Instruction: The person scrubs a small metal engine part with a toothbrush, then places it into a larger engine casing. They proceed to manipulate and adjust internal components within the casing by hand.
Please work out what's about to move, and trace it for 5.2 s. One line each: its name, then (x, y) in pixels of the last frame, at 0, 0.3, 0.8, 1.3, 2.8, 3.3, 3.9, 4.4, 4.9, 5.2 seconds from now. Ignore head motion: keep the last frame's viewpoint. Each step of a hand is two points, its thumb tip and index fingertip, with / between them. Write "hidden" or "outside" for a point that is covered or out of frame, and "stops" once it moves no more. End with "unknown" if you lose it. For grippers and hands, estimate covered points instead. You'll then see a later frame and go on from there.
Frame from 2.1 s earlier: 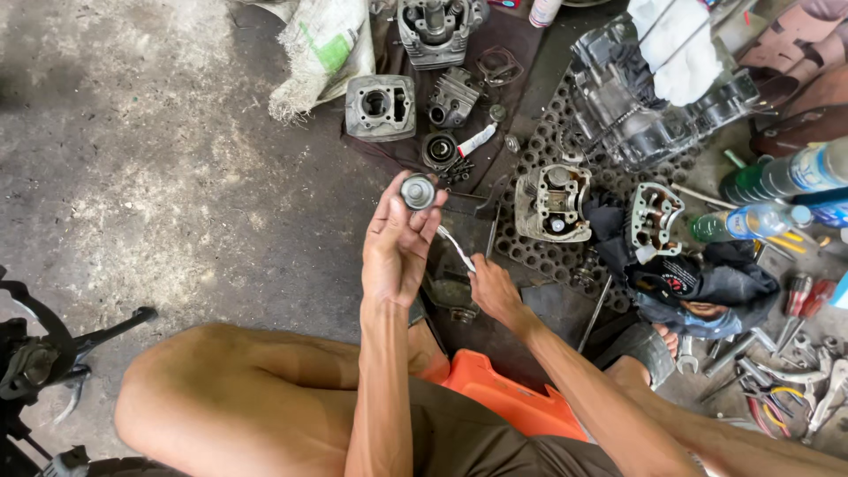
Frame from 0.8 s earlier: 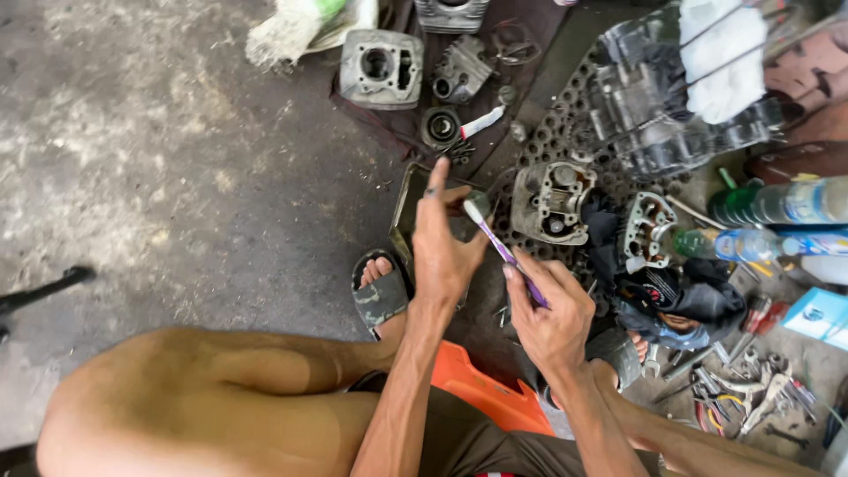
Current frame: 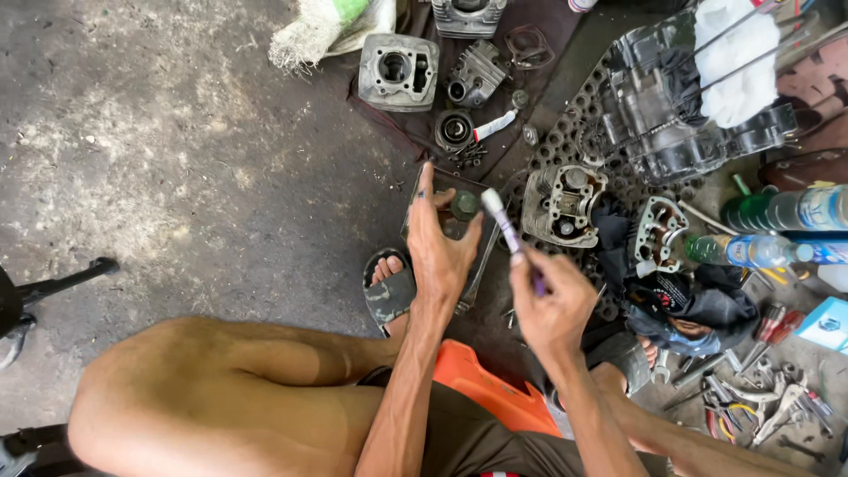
purple and white toothbrush: (513, 241) (459, 226) (482, 213) (520, 207) (551, 178) (527, 210) (535, 209) (532, 206) (515, 227) (508, 236)
small round metal cap: (464, 204) (406, 189) (432, 194) (460, 200) (478, 203) (478, 205) (478, 207) (483, 204) (468, 197) (464, 193)
left hand: (477, 217)/(425, 164) (423, 203)/(383, 168) (442, 208)/(419, 177) (471, 209)/(447, 177) (496, 214)/(444, 174) (493, 214)/(441, 176) (500, 214)/(467, 182) (495, 212)/(452, 180) (486, 207)/(452, 181) (471, 196)/(448, 168)
right hand: (516, 261)/(516, 253) (455, 235)/(456, 232) (486, 216)/(477, 216) (525, 209)/(522, 209) (560, 181)/(558, 183) (537, 205)/(531, 207) (547, 206)/(545, 205) (547, 207)/(541, 205) (521, 242)/(512, 228) (514, 252)/(506, 239)

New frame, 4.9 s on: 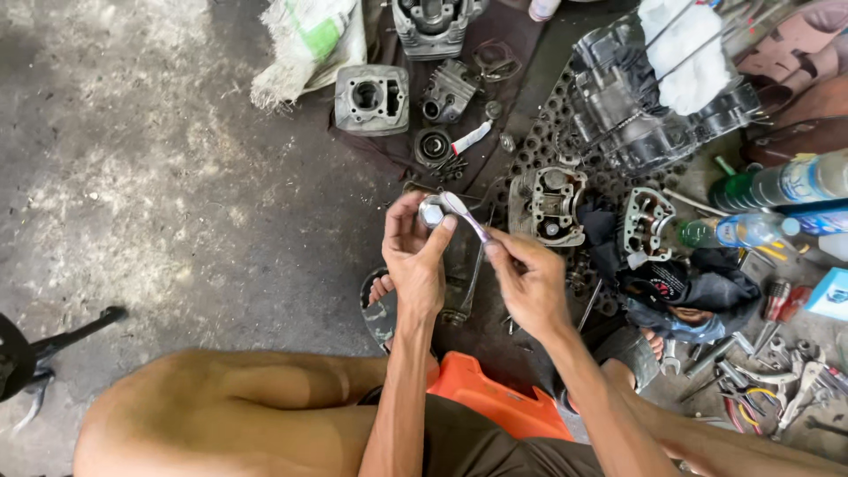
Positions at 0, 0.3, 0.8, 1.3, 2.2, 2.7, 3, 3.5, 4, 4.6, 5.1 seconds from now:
purple and white toothbrush: (481, 235) (474, 244) (473, 236) (479, 224) (427, 242) (450, 243) (456, 254) (453, 258) (459, 253) (478, 257) (484, 252)
small round metal cap: (433, 211) (428, 207) (423, 205) (434, 206) (388, 204) (420, 203) (422, 207) (423, 209) (426, 207) (431, 210) (437, 206)
left hand: (451, 218)/(417, 197) (434, 209)/(411, 186) (429, 211)/(387, 181) (440, 211)/(400, 181) (388, 207)/(377, 192) (421, 205)/(412, 198) (421, 211)/(408, 204) (423, 212)/(409, 203) (430, 210)/(415, 203) (437, 220)/(413, 206) (438, 214)/(417, 197)
right hand: (488, 248)/(479, 236) (481, 259)/(473, 246) (478, 246)/(470, 240) (483, 235)/(475, 227) (430, 248)/(431, 248) (454, 254)/(447, 239) (461, 266)/(454, 253) (455, 271)/(448, 257) (461, 268)/(456, 253) (483, 270)/(477, 258) (489, 262)/(480, 255)

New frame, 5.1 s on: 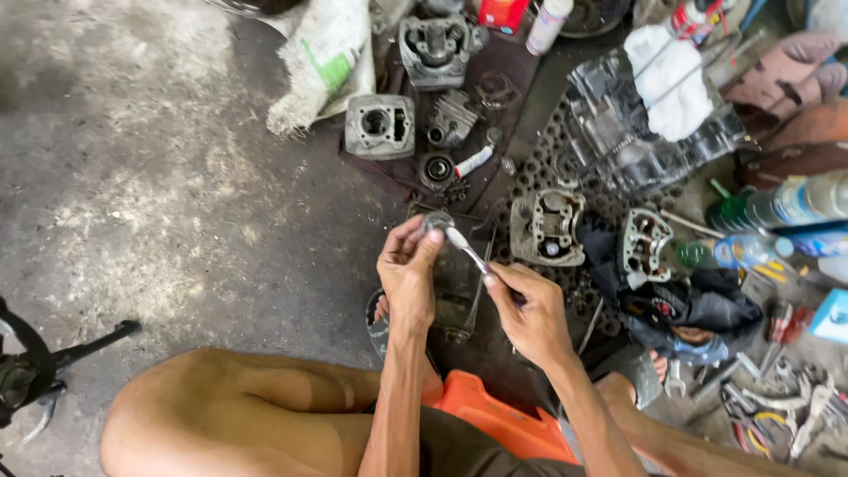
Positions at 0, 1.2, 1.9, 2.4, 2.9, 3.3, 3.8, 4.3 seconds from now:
purple and white toothbrush: (482, 266) (492, 251) (528, 224) (526, 233) (503, 254) (517, 231) (515, 229) (526, 220)
small round metal cap: (439, 224) (445, 231) (447, 237) (459, 246) (462, 246) (459, 246) (469, 238) (460, 251)
left hand: (440, 232)/(421, 216) (440, 238)/(434, 216) (437, 237)/(436, 225) (450, 246)/(451, 232) (451, 248)/(452, 236) (452, 248)/(447, 233) (456, 248)/(454, 229) (457, 267)/(442, 242)
right hand: (487, 276)/(479, 269) (500, 265)/(492, 255) (548, 229)/(534, 224) (541, 232)/(526, 223) (516, 251)/(504, 245) (541, 226)/(523, 223) (535, 234)/(521, 228) (542, 222)/(528, 217)

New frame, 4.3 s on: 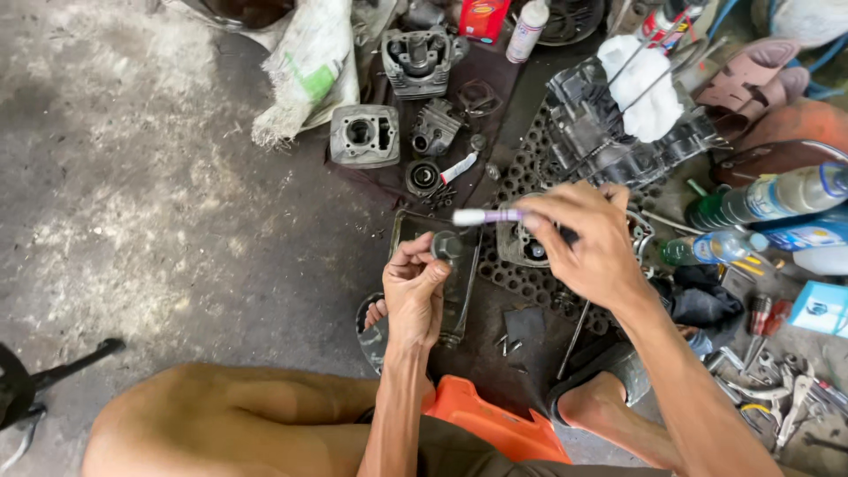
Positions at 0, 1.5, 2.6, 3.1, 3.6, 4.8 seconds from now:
purple and white toothbrush: (511, 215) (586, 261) (641, 243) (641, 242) (581, 247) (500, 242)
small round metal cap: (448, 246) (567, 271) (626, 256) stops
small round metal cap: (541, 199) (541, 199) (541, 199) (541, 199) (534, 192) (459, 241)
left hand: (447, 263)/(431, 239) (521, 270)/(511, 285) (507, 282)/(497, 286) (540, 223)/(529, 215) (550, 196)/(532, 183) (467, 255)/(445, 229)
right hand: (527, 216)/(513, 211) (551, 275)/(568, 267) (620, 263)/(636, 249) (620, 258)/(640, 252) (589, 256)/(577, 263) (506, 244)/(505, 253)

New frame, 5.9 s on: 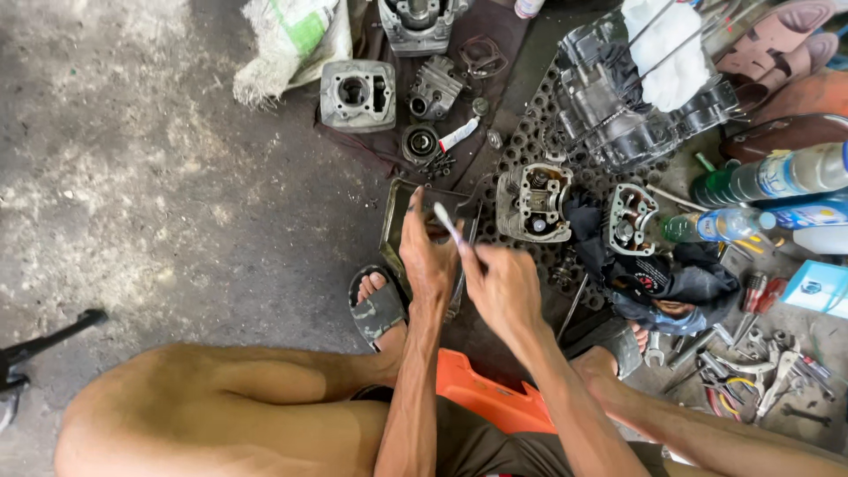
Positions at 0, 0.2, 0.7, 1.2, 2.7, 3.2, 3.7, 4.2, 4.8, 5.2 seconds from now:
purple and white toothbrush: (458, 240) (454, 228) (470, 238) (477, 246) (518, 210) (514, 206) (449, 241) (447, 219) (469, 242) (464, 228)
small round metal cap: (436, 223) (432, 217) (438, 211) (444, 214) (468, 222) (468, 222) (389, 206) (394, 216) (429, 223) (431, 221)
left hand: (456, 220)/(414, 184) (462, 217)/(419, 184) (456, 213)/(411, 188) (467, 216)/(435, 193) (483, 235)/(462, 202) (481, 240)/(461, 207) (390, 214)/(380, 191) (400, 219)/(387, 199) (437, 224)/(433, 205) (444, 224)/(437, 201)
right hand: (462, 250)/(469, 278) (453, 237)/(463, 258) (473, 247)/(481, 272) (484, 253)/(482, 270) (537, 211)/(524, 208) (524, 204)/(517, 207) (454, 244)/(455, 241) (453, 230)/(443, 224) (480, 258)/(463, 231) (477, 240)/(459, 219)

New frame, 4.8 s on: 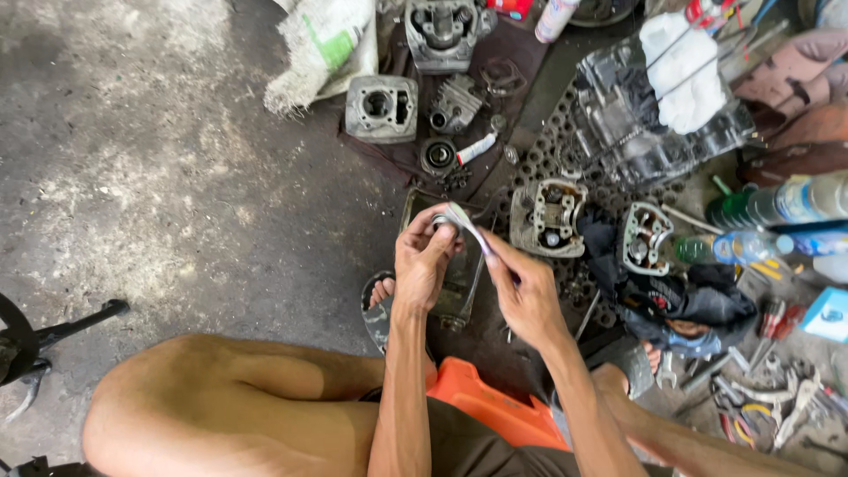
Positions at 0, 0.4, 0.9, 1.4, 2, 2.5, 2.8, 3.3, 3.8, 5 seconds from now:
purple and white toothbrush: (484, 244) (480, 230) (500, 234) (499, 226) (508, 237) (506, 231) (503, 239) (517, 237) (515, 238) (499, 258)
small round metal cap: (445, 225) (447, 223) (460, 235) (457, 232) (454, 231) (458, 225) (464, 236) (462, 232) (456, 227) (454, 225)
left hand: (453, 227)/(450, 208) (460, 226)/(454, 204) (476, 240)/(472, 218) (478, 241)/(472, 216) (469, 242)/(453, 218) (471, 235)/(456, 216) (484, 246)/(472, 226) (476, 241)/(460, 220) (463, 234)/(441, 220) (454, 222)/(457, 200)
right hand: (495, 260)/(478, 234) (492, 242)/(476, 221) (511, 244)/(495, 232) (514, 233)/(497, 226) (516, 244)/(499, 232) (518, 235)/(501, 225) (518, 248)/(500, 235) (529, 246)/(513, 233) (529, 248)/(513, 236) (507, 268)/(497, 256)

